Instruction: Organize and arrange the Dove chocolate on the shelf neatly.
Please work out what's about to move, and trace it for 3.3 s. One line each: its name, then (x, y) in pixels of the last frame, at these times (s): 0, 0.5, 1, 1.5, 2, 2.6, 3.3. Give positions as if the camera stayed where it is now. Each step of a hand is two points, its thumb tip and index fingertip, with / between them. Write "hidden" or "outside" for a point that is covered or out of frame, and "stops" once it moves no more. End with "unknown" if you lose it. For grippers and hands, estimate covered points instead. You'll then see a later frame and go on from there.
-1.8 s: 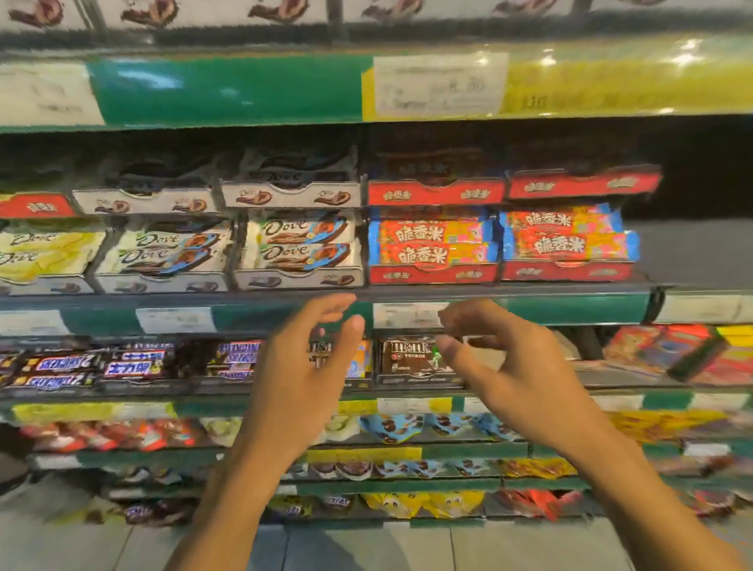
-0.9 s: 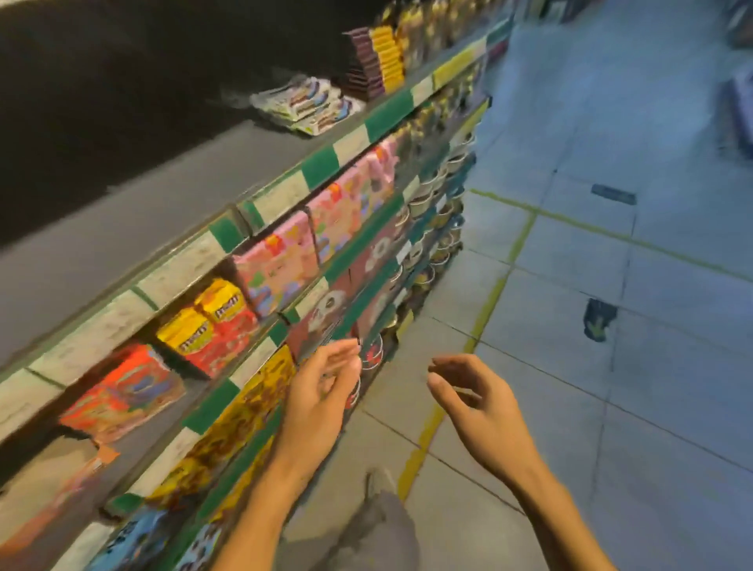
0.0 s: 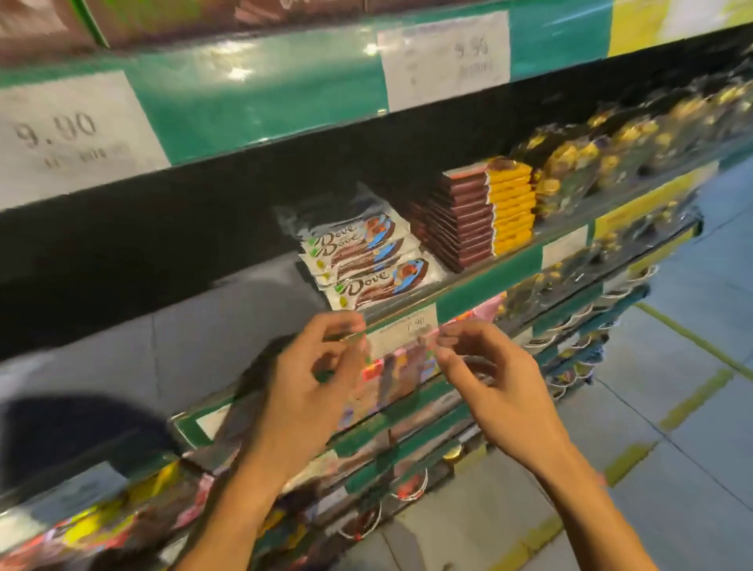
white and blue Dove chocolate bar: (348, 237) (361, 235) (333, 240) (254, 278) (97, 440) hidden hidden
white and blue Dove chocolate bar: (382, 281) (382, 281) (372, 285) (374, 273) (277, 362) outside hidden
left hand: (365, 340)/(371, 321) (367, 248)/(353, 226) (332, 249)/(326, 239) (259, 297)/(249, 275) (123, 498)/(117, 473) unknown
right hand: (439, 351)/(437, 337) (393, 282)/(392, 248) (388, 292)/(388, 268) (390, 283)/(389, 262) (298, 391)/(294, 330) unknown

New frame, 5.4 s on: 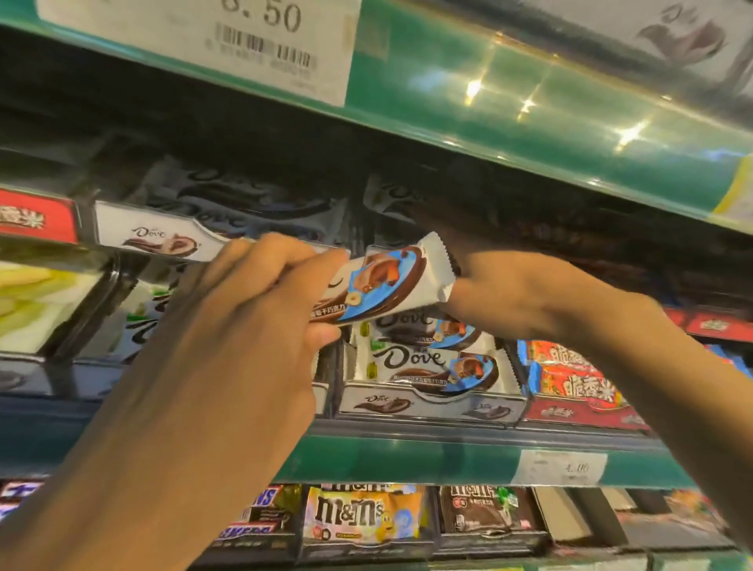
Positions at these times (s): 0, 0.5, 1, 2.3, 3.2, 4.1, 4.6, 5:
white and blue Dove chocolate bar: (367, 286) (414, 263) (454, 244) (434, 225) (427, 234) hidden hidden hidden
right hand: (392, 285)/(394, 242) (434, 294)/(437, 173) (491, 262)/(475, 245) (383, 306)/(414, 251) (407, 295)/(434, 228) outside outside outside

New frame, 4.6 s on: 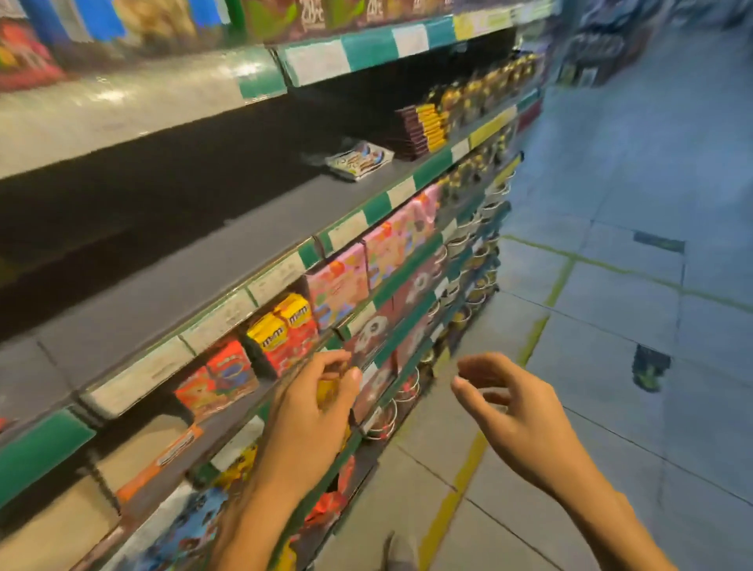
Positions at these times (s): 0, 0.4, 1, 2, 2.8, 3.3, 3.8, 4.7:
white and blue Dove chocolate bar: (356, 157) (356, 157) (356, 157) (312, 193) (317, 181) (316, 230) outside hidden
white and blue Dove chocolate bar: (365, 166) (365, 166) (365, 166) (366, 171) (369, 167) (345, 178) (262, 427) hidden
left hand: (357, 369)/(357, 356) (425, 258)/(425, 252) (398, 161)/(397, 156) (320, 199)/(309, 185) (335, 188)/(318, 179) (337, 234)/(323, 229) outside unknown
right hand: (454, 378)/(454, 372) (489, 281)/(491, 279) (432, 169)/(430, 169) (375, 168)/(363, 154) (379, 165)/(365, 159) (357, 184)/(358, 174) (279, 429)/(268, 420) unknown

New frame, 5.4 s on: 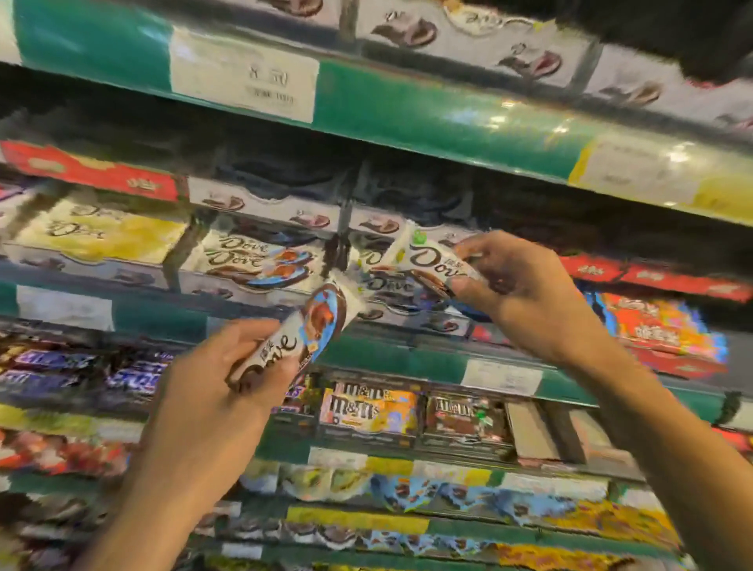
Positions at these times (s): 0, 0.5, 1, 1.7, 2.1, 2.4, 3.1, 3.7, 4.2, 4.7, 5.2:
white and blue Dove chocolate bar: (296, 337) (328, 272) (342, 265) (391, 242) (421, 209) (410, 206) (400, 203) (400, 203) (400, 203) hidden hidden
white and blue Dove chocolate bar: (438, 270) (410, 194) (399, 196) (384, 174) (384, 174) (384, 174) (384, 174) (384, 174) hidden hidden hidden
left hand: (303, 363)/(299, 337) (317, 279)/(318, 240) (330, 269)/(337, 239) (376, 232)/(370, 208) (358, 224)/(354, 206) (357, 233)/(357, 210) (352, 246)/(357, 210) (350, 237)/(353, 202) (407, 331)/(410, 321) outside outside
right hand: (446, 281)/(451, 265) (421, 193)/(417, 199) (402, 198)/(394, 191) (395, 245)/(398, 202) (418, 193)/(428, 178) (423, 200)/(413, 189) (357, 232)/(386, 167) (372, 219)/(400, 171) (468, 352)/(471, 367) outside outside

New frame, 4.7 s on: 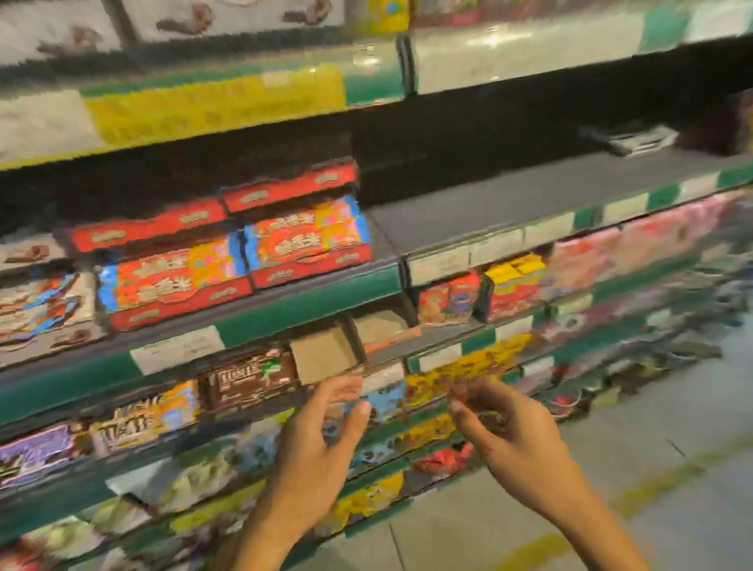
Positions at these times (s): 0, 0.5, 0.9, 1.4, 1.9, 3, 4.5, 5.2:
white and blue Dove chocolate bar: hidden hidden hidden hidden (643, 128) (600, 145) outside outside
white and blue Dove chocolate bar: (641, 142) (641, 142) (641, 142) (641, 142) (644, 149) (649, 155) (367, 413) outside
left hand: (366, 402)/(369, 381) (685, 288)/(694, 274) (720, 192)/(727, 182) (661, 132)/(645, 130) (641, 136)/(623, 145) (599, 157)/(580, 152) outside outside
right hand: (449, 405)/(450, 407) outside outside (709, 147)/(708, 147) (671, 147)/(664, 134) (670, 155)/(653, 145) (422, 428)/(372, 411) outside

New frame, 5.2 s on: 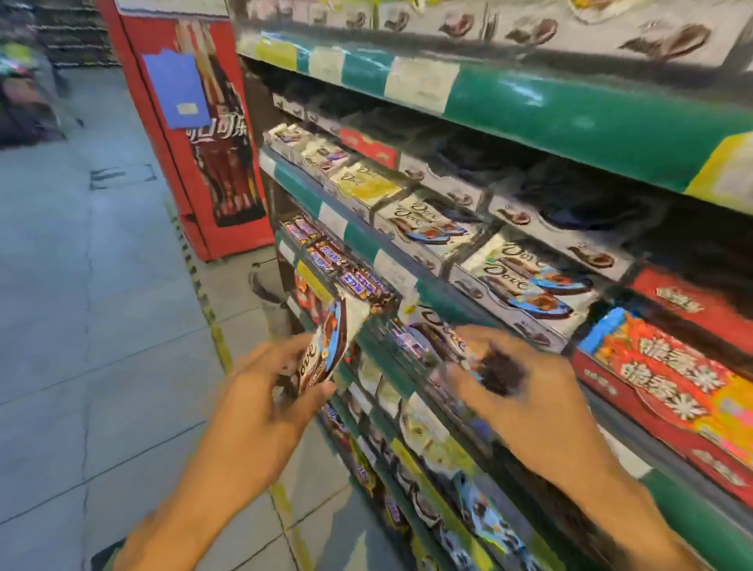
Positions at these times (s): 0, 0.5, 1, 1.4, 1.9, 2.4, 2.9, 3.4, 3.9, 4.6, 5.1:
white and blue Dove chocolate bar: (328, 341) (419, 228) (487, 208) (495, 200) (523, 210) (548, 211) (551, 194) (544, 191) stops
white and blue Dove chocolate bar: (447, 341) (510, 238) (572, 200) (537, 180) (516, 174) hidden hidden hidden hidden hidden hidden
left hand: (332, 388)/(331, 340) (401, 250)/(416, 216) (449, 227)/(474, 182) (448, 220)/(472, 179) (467, 223)/(501, 188) (506, 216)/(509, 194) (489, 192)/(500, 192) (486, 206)/(499, 195) (487, 197)/(499, 194) (489, 201)/(499, 194) (470, 191)/(491, 181)
right hand: (446, 372)/(449, 335) (498, 264)/(526, 241) (584, 201)/(599, 193) (506, 211)/(554, 211) (486, 230)/(548, 160) (526, 222)/(548, 196) (527, 236)/(559, 203) (495, 204)/(548, 171) (502, 175)/(557, 158) (491, 222)/(573, 159) (501, 213)/(546, 189)

